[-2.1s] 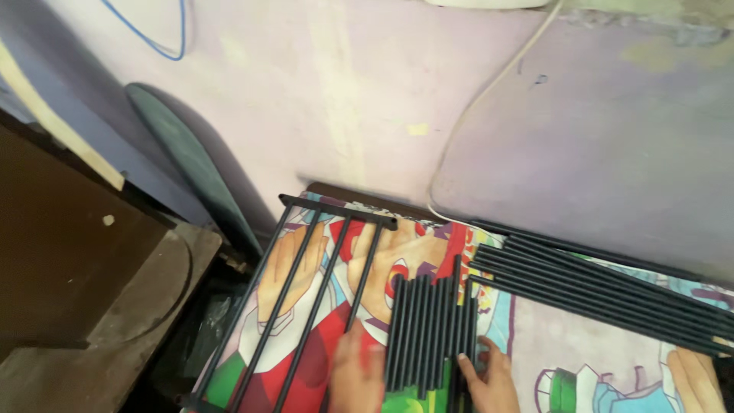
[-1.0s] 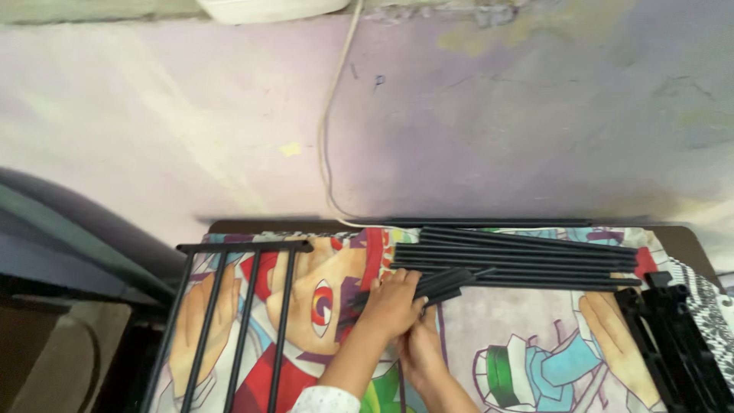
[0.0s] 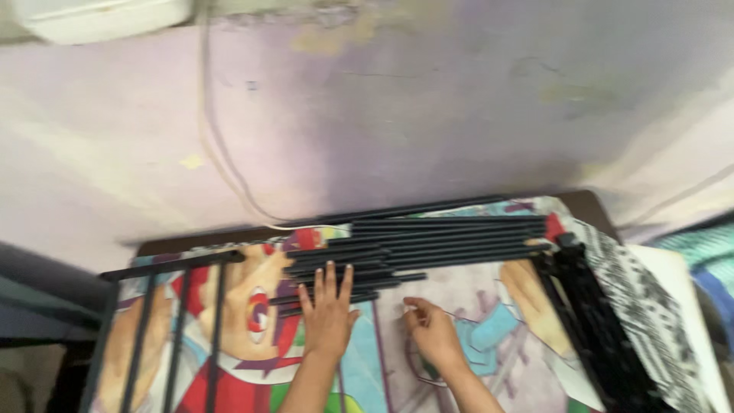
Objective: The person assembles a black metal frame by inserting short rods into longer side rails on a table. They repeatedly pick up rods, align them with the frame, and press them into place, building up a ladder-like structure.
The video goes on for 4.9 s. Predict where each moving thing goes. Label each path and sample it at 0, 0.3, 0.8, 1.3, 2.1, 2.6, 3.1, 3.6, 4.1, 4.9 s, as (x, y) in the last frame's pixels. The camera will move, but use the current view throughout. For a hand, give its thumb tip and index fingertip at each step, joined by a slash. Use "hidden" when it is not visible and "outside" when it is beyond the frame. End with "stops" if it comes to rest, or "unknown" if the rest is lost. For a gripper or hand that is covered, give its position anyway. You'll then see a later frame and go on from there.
black plastic side rail: (568, 321) (599, 347) (558, 338) (411, 369) (366, 325) (362, 329) (346, 354) (344, 369) (337, 369) (340, 365)
long black rod: hidden hidden hidden hidden (475, 255) (493, 251) (537, 340) (541, 375) (547, 366) (485, 343)
left hand: (359, 313)/(348, 265) (436, 345)/(427, 297) (520, 353)/(496, 318) (419, 343)/(425, 350) (362, 316)/(374, 327) (355, 314)/(373, 323) (336, 321)/(350, 315) (334, 336)/(351, 327) (333, 340)/(353, 335) (330, 336)/(348, 353)
right hand: (409, 313)/(406, 302) (563, 330)/(570, 311) (554, 341)/(558, 322) (484, 346)/(473, 330) (452, 268)/(451, 255) (487, 258)/(477, 241) (537, 354)/(516, 319) (516, 391)/(472, 365) (516, 386)/(463, 363) (457, 278)/(440, 258)

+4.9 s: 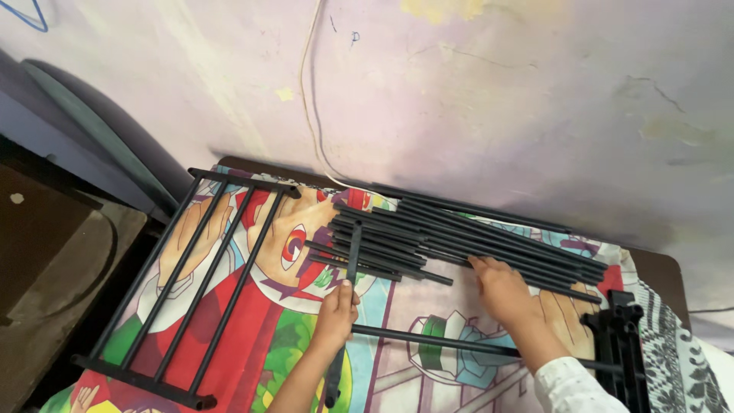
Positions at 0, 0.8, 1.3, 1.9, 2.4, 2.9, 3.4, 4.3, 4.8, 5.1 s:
long black rod: (484, 349) (501, 350) (510, 374) (496, 378) (499, 381) (483, 384) (467, 369) (439, 377) (417, 380) (415, 381)
long black rod: (510, 275) (519, 273) (541, 318) (530, 322) (536, 324) (519, 332) (486, 319) (502, 339) (491, 346) (488, 346)
long black rod: hidden hidden hidden hidden hidden hidden (507, 263) (569, 274) (544, 293) (534, 292)
right hand: (481, 280)/(471, 256) (508, 276)/(498, 252) (474, 312)/(450, 285) (470, 317)/(447, 288) (471, 320)/(445, 290) (454, 320)/(434, 299) (477, 266)/(469, 253) (548, 282)/(536, 254) (500, 292)/(479, 263) (494, 292)/(474, 261)

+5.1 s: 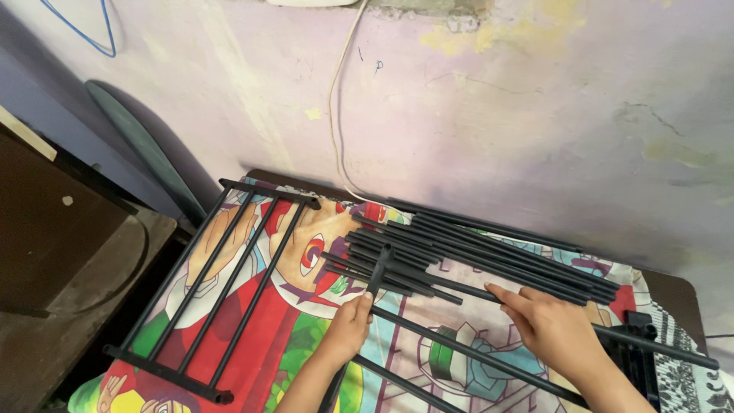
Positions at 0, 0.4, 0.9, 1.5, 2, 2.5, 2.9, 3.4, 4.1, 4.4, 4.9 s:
black plastic side rail: (359, 325) (362, 325) (349, 321) (345, 316) (342, 311) (338, 313) (338, 311) (343, 304) (320, 332) (320, 336) (329, 329)
long black rod: (424, 396) (428, 396) (452, 381) (482, 381) (514, 329) (512, 331) (511, 348) (494, 356) (425, 372) (426, 371) (453, 386)
long black rod: (499, 366) (499, 367) (481, 337) (486, 330) (502, 275) (506, 277) (496, 295) (496, 303) (435, 327) (433, 328) (457, 341)
long black rod: (545, 313) (527, 321) (482, 295) (486, 298) (493, 232) (496, 231) (486, 248) (489, 249) (434, 284) (430, 285) (446, 292)
long black rod: hidden hidden (510, 262) (509, 291) (504, 401) (504, 410) outside outside outside outside outside
left hand: (368, 293)/(370, 319) (372, 296)/(370, 312) (354, 290)/(358, 314) (355, 279)/(360, 301) (343, 264)/(355, 292) (340, 265)/(353, 294) (343, 264)/(353, 293) (349, 262)/(357, 287) (329, 294)/(334, 317) (335, 306)/(318, 296) (532, 392)/(551, 382)
right hand: (505, 310)/(487, 280) (496, 316)/(488, 301) (489, 264)/(486, 243) (495, 303)/(482, 273) (469, 409)/(435, 372) outside/(442, 379) outside/(443, 385) outside/(434, 399) outside/(634, 406) outside outside/(579, 406)

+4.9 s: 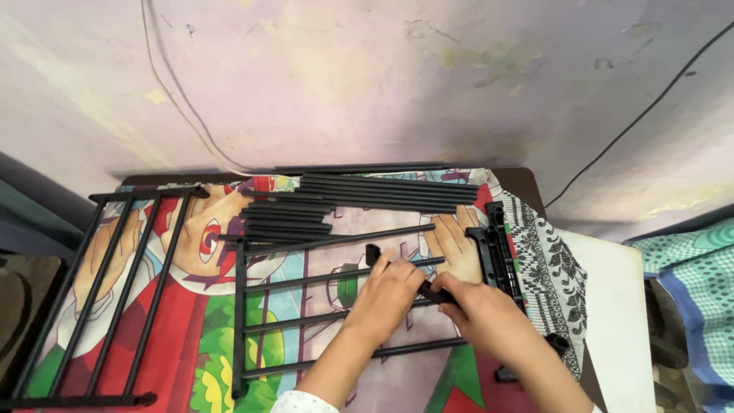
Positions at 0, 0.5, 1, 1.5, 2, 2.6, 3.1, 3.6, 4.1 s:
long black rod: (339, 240) (339, 240) (344, 242) (345, 250) (352, 248) (352, 250) (349, 254) stops
black plastic side rail: (453, 301) (474, 266) (474, 285) (469, 292) (470, 292) (470, 291) (468, 290) (466, 304) (469, 305)
left hand: (411, 287)/(422, 273) (473, 311)/(467, 309) (433, 246)/(431, 233) (423, 239)/(427, 232) (430, 241)/(439, 232) (429, 242)/(440, 232) (426, 243)/(438, 235) (438, 286)/(432, 273) (435, 286)/(438, 281)
right hand: (438, 304)/(435, 280) (481, 263)/(494, 233) (465, 268)/(469, 256) (460, 261)/(455, 251) (461, 262)/(459, 248) (459, 264)/(462, 247) (454, 265)/(461, 243) (459, 273)/(456, 263) (463, 271)/(454, 270)

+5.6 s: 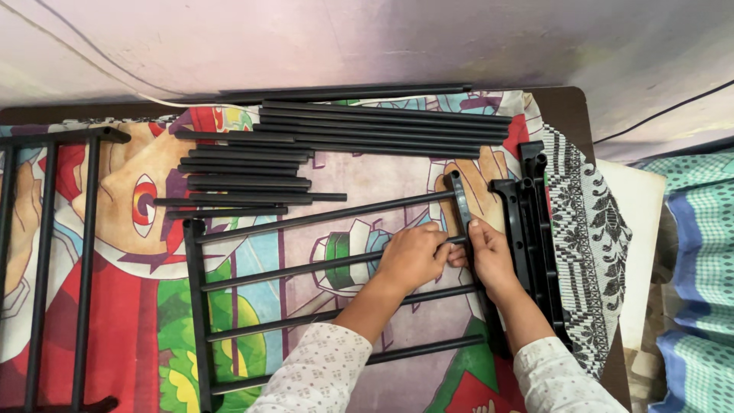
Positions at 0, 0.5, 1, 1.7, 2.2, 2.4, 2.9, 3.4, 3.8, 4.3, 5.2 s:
left hand: (448, 246)/(444, 245) (452, 245)/(447, 244) (451, 304)/(451, 292) (452, 301)/(455, 291) (472, 360)/(458, 335) (469, 358)/(463, 348) (469, 353)/(466, 345) (467, 351)/(467, 341) (470, 352)/(472, 335) (471, 352)/(472, 336) (478, 349)/(472, 338)
right hand: (474, 223)/(459, 216) (474, 220)/(460, 213) (488, 272)/(484, 257) (492, 267)/(479, 250) (495, 280)/(484, 257) (488, 286)/(482, 258) (493, 281)/(484, 255) stops

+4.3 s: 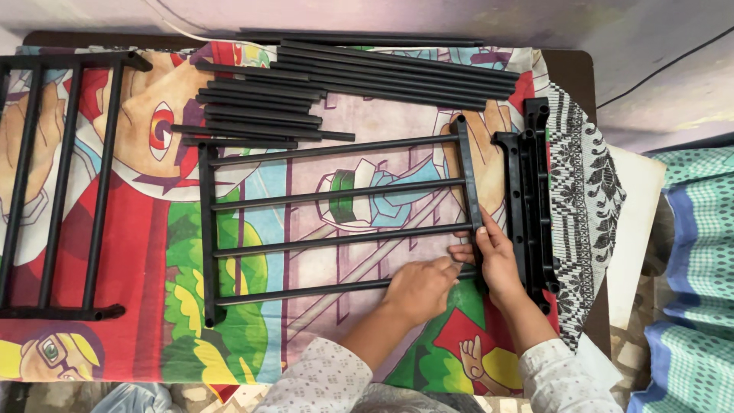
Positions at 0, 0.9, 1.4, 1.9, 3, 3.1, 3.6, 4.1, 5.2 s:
black plastic side rail: (471, 203) (473, 204) (473, 201) (470, 199) (468, 200) (468, 199) (466, 200) (464, 197) (463, 216)
left hand: (455, 284)/(457, 272) (461, 283)/(457, 275) (461, 279)/(461, 270) (458, 276)/(455, 271) (459, 280)/(456, 272) (458, 280)/(454, 275) (458, 278)/(453, 275) (370, 244)/(364, 232) (204, 216)/(198, 206)
right hand: (480, 228)/(476, 207) (482, 228)/(476, 207) (487, 228)/(476, 212) (485, 225)/(475, 212) (483, 227)/(473, 212) (483, 226)/(473, 211) (480, 227)/(472, 210) (464, 223)/(469, 203) (466, 203)/(470, 188)

